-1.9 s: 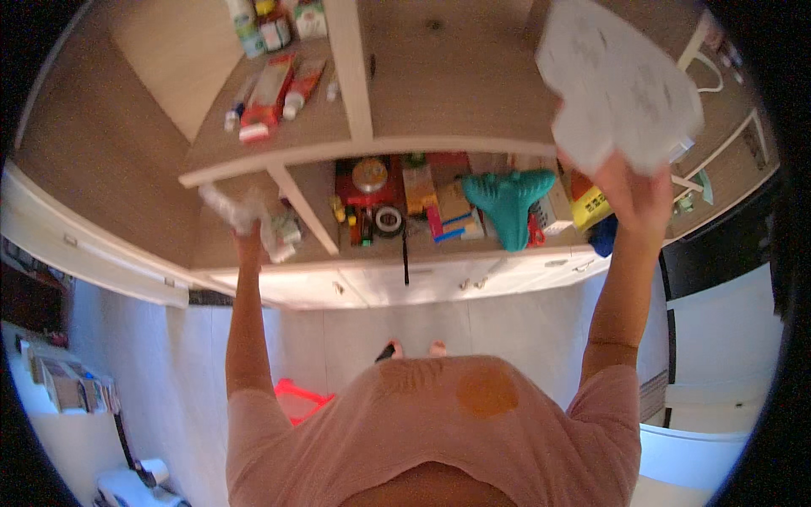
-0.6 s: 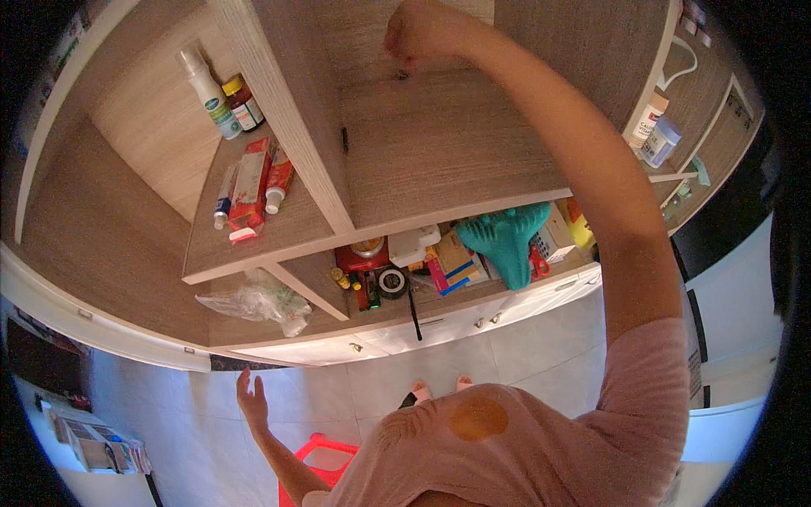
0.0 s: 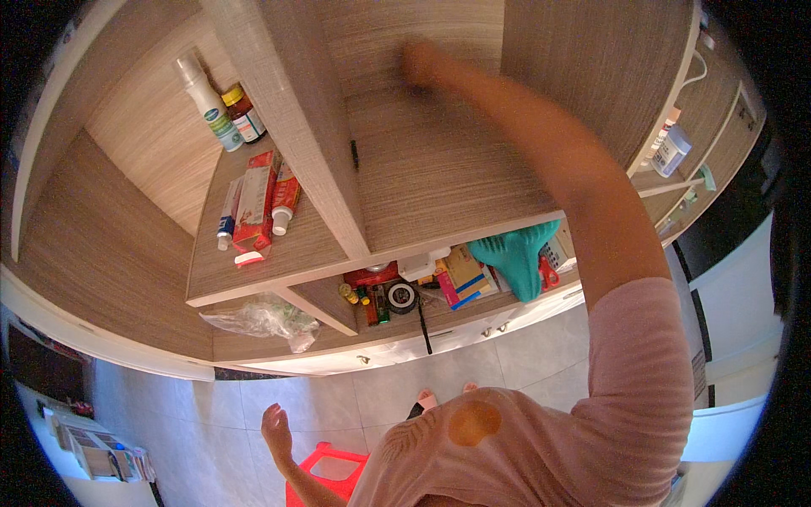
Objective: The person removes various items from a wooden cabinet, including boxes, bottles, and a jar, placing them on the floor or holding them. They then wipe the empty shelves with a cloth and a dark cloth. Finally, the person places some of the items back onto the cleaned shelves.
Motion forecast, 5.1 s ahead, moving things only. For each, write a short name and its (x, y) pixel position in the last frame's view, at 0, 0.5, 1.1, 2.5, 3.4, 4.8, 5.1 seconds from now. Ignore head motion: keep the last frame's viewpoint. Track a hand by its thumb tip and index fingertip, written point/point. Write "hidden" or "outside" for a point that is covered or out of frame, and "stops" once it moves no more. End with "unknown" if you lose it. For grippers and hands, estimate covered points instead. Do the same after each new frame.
small dark clip: (400, 79) (379, 73) hidden hidden hidden hidden hidden
thin black and white pen: (355, 155) (355, 155) (358, 151) (506, 171) (579, 313) (601, 265) (606, 264)
yellow medicine pouch: (598, 244) (598, 244) (598, 244) (598, 244) (598, 244) (624, 212) (618, 207)
left hand: (281, 411)/(277, 406) (301, 389)/(296, 380) (307, 405)/(303, 397) (330, 394)/(327, 384) (436, 385)/(434, 370) (508, 382)/(499, 368) (518, 374)/(508, 361)
right hand: (400, 81)/(401, 78) (380, 59)/(369, 73) (363, 152)/(378, 145) (506, 172)/(491, 172) (576, 311)/(576, 315) (601, 256)/(603, 250) (606, 235)/(609, 237)

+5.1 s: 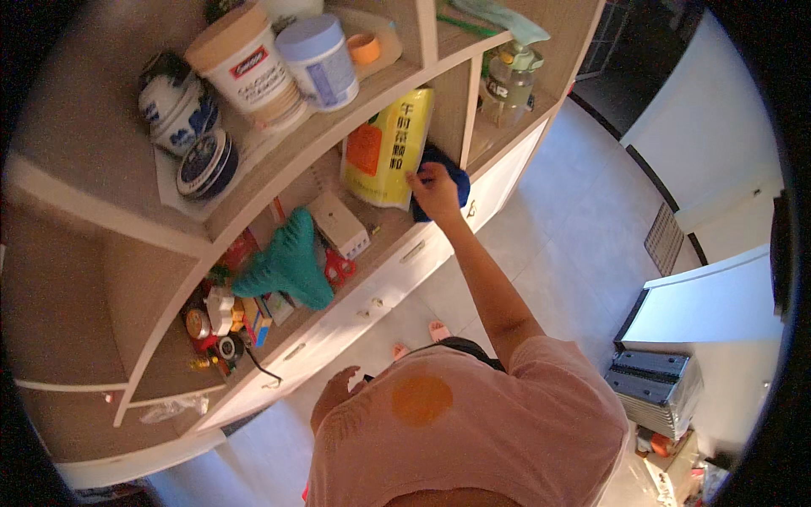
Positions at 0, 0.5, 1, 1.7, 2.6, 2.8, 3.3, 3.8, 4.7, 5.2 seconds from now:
yellow medicine pouch: (387, 147) (370, 175) stops
pale green cleaning cloth: (504, 18) (504, 18) (514, 28) (333, 302) (166, 263) (173, 270) (149, 316) (149, 281) (151, 344) (153, 335)
left hand: (358, 374)/(351, 360) (363, 363)/(354, 349) (372, 358)/(364, 344) (274, 308)/(307, 270) (191, 415)/(184, 389) (117, 426)/(108, 423) (66, 355)/(42, 357) (73, 349)/(44, 360) (73, 354)/(45, 354) (72, 351)/(45, 361)
right hand: (412, 176)/(422, 172) (409, 218)/(410, 201) (495, 2)/outside (390, 205)/(328, 257) (134, 221)/(139, 207) (156, 250)/(172, 237) (145, 339)/(144, 299) (128, 285)/(127, 264) (133, 332)/(125, 336) (148, 320)/(138, 324)

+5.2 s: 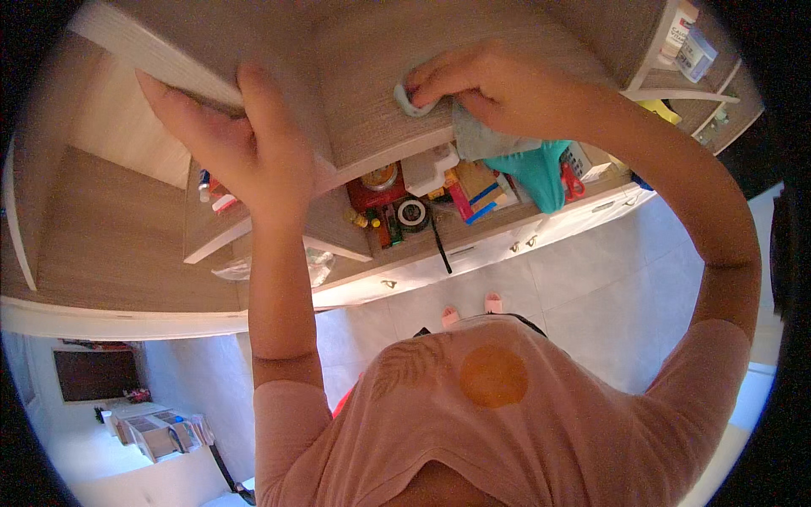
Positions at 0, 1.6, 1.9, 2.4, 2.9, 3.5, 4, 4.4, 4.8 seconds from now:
pale green cleaning cloth: (463, 124) (367, 18) (379, 12) (353, 49) (347, 28) outside outside outside outside
left hand: (263, 57)/(153, 54) (266, 66)/(159, 73) (264, 78)/(157, 87) (253, 84)/(148, 99) (255, 79)/(159, 87) (254, 78)/(160, 91) (248, 84)/(160, 99) (249, 88)/(164, 105) (248, 87)/(162, 107)
right hand: (450, 104)/(418, 103) (364, 29)/(367, 25) (377, 22)/(379, 18) (335, 44)/(333, 40) (332, 49)/(333, 44) outside outside outside outside

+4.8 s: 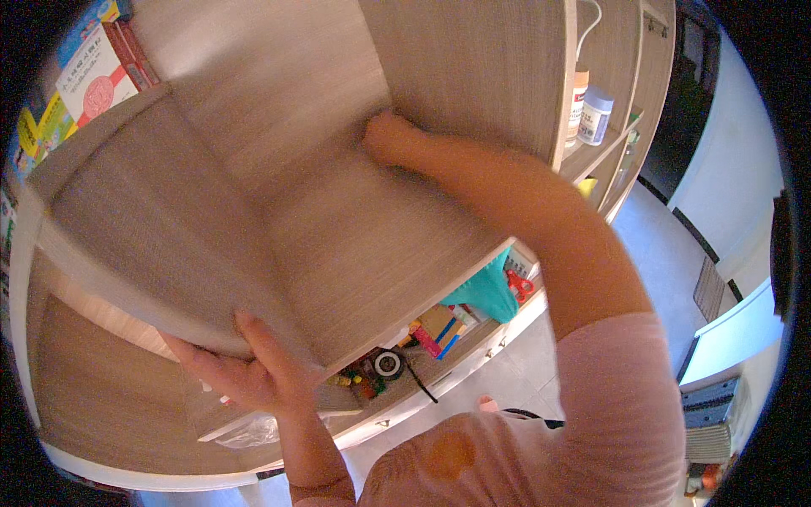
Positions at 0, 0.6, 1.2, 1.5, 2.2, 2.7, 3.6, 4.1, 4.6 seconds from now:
pale green cleaning cloth: (384, 117) (427, 172) (496, 215) (408, 209) (423, 184) (410, 170) (368, 182) (386, 174) (391, 203)
left hand: (238, 315)/(162, 322) (244, 302)/(159, 292) (241, 300)/(159, 287) (238, 302)/(156, 294) (248, 307)/(156, 304) (257, 303)/(167, 301) (251, 306)/(158, 295) (257, 311)/(172, 296) (404, 417)/(399, 416)
right hand: (384, 150)/(389, 146) (435, 180)/(443, 172) (511, 232)/(512, 223) (420, 211)/(422, 206) (397, 179)/(396, 174) (379, 163)/(386, 160) (372, 177)/(374, 177) (369, 172)/(373, 168) (396, 213)/(393, 210)

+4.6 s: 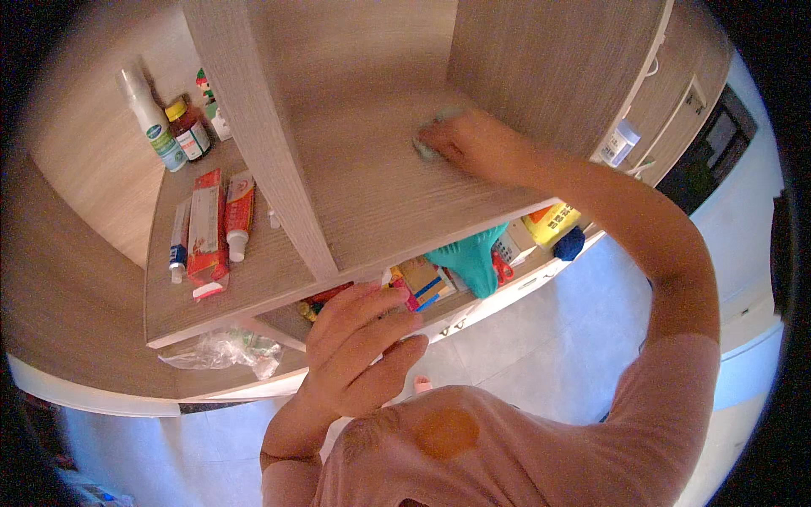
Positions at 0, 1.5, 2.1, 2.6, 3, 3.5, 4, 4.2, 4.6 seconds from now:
pale green cleaning cloth: (431, 141) (419, 118) (312, 167) (308, 181) (479, 152) (475, 125) (534, 176) (497, 188) (352, 227)
left hand: (414, 344)/(414, 340) (405, 355)/(406, 324) (392, 364)/(393, 354) (385, 391)/(388, 385) (395, 403)/(403, 403) (359, 426)/(372, 423) (428, 426)/(440, 423) (446, 434)/(455, 431) (436, 431)/(446, 425)
right hand: (434, 151)/(429, 149) (412, 133)/(416, 116) (301, 182)/(297, 152) (316, 203)/(311, 182) (479, 169)/(480, 161) (483, 142)/(483, 133) (532, 206)/(529, 188) (490, 226)/(485, 198) (356, 286)/(337, 253)

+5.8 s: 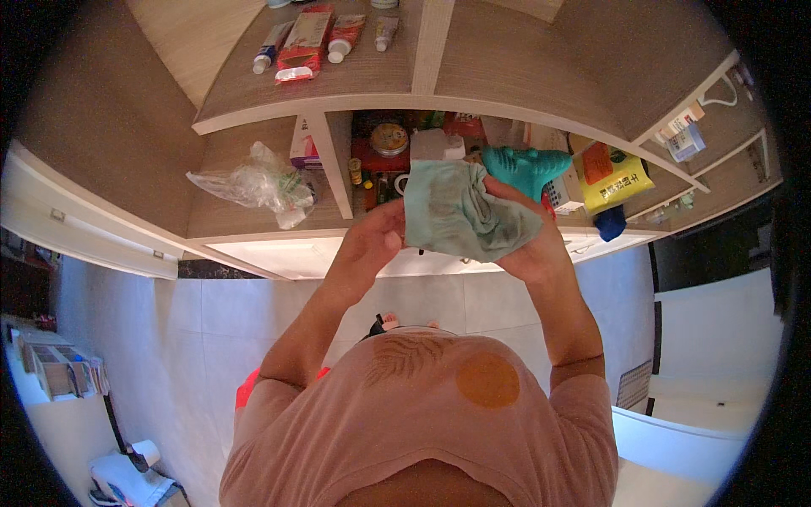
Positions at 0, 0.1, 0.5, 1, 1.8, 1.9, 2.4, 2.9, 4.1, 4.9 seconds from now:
pale green cleaning cloth: (465, 212) (459, 216) (421, 105) (303, 154) (438, 65) (428, 79) (433, 56) (472, 262) (577, 271) (699, 174)
left hand: (402, 235)/(413, 202) (405, 227)/(411, 200) (396, 240)/(398, 237) (411, 252)/(414, 248) (411, 264)/(413, 261) (413, 265)/(416, 262) (429, 272)/(429, 272) (431, 238)/(449, 231) (575, 252)/(570, 254) (528, 262)/(517, 281)
right hand: (494, 177)/(459, 175) (483, 181)/(451, 176) (448, 139)/(429, 116) (334, 163)/(306, 137) (450, 95)/(437, 53) (453, 105)/(431, 69) (455, 90)/(431, 60) (474, 241)/(457, 231) (584, 266)/(576, 261) (712, 183)/(715, 179)

